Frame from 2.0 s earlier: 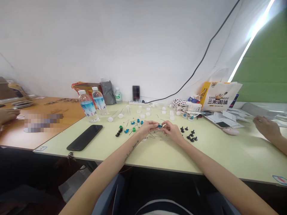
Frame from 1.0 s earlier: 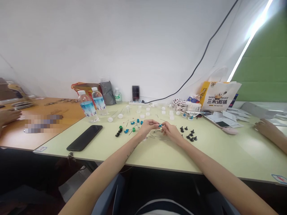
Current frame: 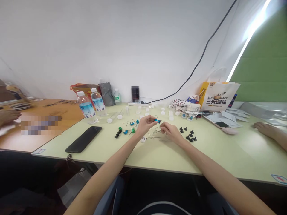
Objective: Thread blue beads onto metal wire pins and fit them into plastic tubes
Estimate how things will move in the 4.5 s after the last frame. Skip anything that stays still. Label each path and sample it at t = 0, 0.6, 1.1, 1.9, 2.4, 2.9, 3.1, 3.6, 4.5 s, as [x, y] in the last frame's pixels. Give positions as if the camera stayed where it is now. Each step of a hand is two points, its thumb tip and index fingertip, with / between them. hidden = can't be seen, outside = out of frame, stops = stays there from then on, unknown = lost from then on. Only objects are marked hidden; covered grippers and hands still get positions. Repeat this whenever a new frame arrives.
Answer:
blue bead with black base: [158, 121] [152, 141] [153, 143] stops
straight metal pin: hidden hidden [156, 130] [156, 132] [157, 133] [155, 132] [152, 130] [153, 134] [154, 138]
left hand: [158, 122]/[157, 120] [151, 143]/[155, 138] [154, 147]/[154, 141] [150, 142]/[154, 136] [140, 140]/[145, 136] [146, 141]/[149, 142] [145, 137]/[148, 138] [151, 139]/[153, 139] [154, 145]/[154, 145]
right hand: [162, 128]/[161, 130] [161, 136]/[158, 138] [160, 130]/[159, 131] [161, 131]/[161, 133] [163, 135]/[162, 136] [161, 134]/[159, 135] [159, 134]/[155, 131] [158, 134]/[157, 136] [155, 137]/[156, 141]

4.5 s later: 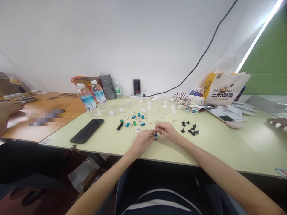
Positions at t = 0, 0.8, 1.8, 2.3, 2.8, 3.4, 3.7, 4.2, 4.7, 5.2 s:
thin metal wire tool: hidden hidden hidden hidden hidden hidden [158, 114] [159, 120] [164, 119] [166, 115]
left hand: [155, 137]/[155, 137] [152, 135]/[152, 134] [143, 125]/[142, 118] [142, 112]/[143, 112] [145, 116]/[146, 115] [145, 114]/[147, 114] [153, 118]/[156, 120] [156, 119]/[158, 121] [140, 125]/[138, 126] [141, 138]/[140, 135]
right hand: [156, 129]/[157, 134] [173, 120]/[172, 123] [167, 124]/[167, 125] [167, 124]/[167, 126] [167, 124]/[167, 125] [166, 124]/[165, 122] [164, 121]/[160, 114] [163, 121]/[161, 124] [165, 120]/[164, 124] [170, 117]/[168, 119]

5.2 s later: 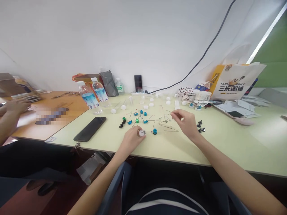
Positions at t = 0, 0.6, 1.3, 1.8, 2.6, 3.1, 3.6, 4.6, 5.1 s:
thin metal wire tool: [170, 112] [170, 159] [174, 162] [171, 160] [164, 143] [169, 131] [176, 127] [178, 133] [177, 129]
white cap holding tiny metal parts: [142, 133] [166, 161] [167, 166] [163, 162] [150, 145] [138, 131] stops
left hand: [144, 135]/[142, 132] [169, 172]/[170, 158] [171, 178]/[172, 163] [169, 173]/[170, 159] [154, 150]/[154, 142] [141, 134]/[140, 129] [161, 147]/[161, 147] [170, 137]/[171, 138] [175, 126]/[172, 130]
right hand: [174, 114]/[172, 116] [178, 161]/[173, 162] [184, 161]/[180, 163] [180, 162]/[176, 163] [169, 143]/[167, 148] [176, 135]/[173, 135] [180, 131]/[178, 131] [183, 134]/[182, 137] [182, 131]/[181, 133]

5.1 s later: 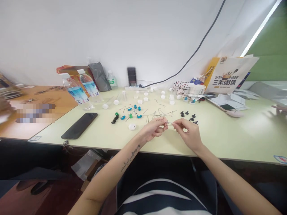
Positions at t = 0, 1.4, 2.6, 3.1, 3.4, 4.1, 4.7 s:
blue bead with black base: hidden hidden [151, 125] [154, 127] stops
straight metal pin: hidden hidden [150, 118] [154, 118] [155, 118] [157, 120] [157, 121]
thin metal wire tool: [170, 123] [170, 124] [166, 125] [162, 125] [161, 126] [160, 129] [160, 129]
left hand: [169, 120]/[166, 125] [168, 118]/[166, 126] [150, 128]/[152, 127] [157, 129]/[158, 126] [157, 130]/[158, 126] stops
right hand: [176, 125]/[174, 127] [175, 126]/[173, 128] [172, 121]/[172, 124] [168, 125]/[167, 127] [166, 129]/[165, 130] [165, 130]/[165, 133] [166, 132]/[163, 133]

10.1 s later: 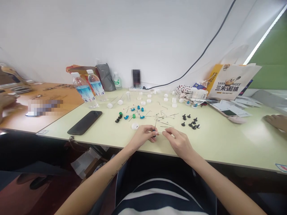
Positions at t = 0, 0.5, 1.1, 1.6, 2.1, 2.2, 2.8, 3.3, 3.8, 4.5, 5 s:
right hand: [168, 135]/[164, 135] [169, 135]/[164, 135] [169, 135]/[164, 135] [169, 135]/[164, 135] [169, 135]/[163, 135] [168, 135]/[163, 135] [166, 136]/[163, 132] [166, 135]/[162, 133] [168, 136]/[161, 130] [168, 137]/[161, 132] [167, 137]/[161, 132]

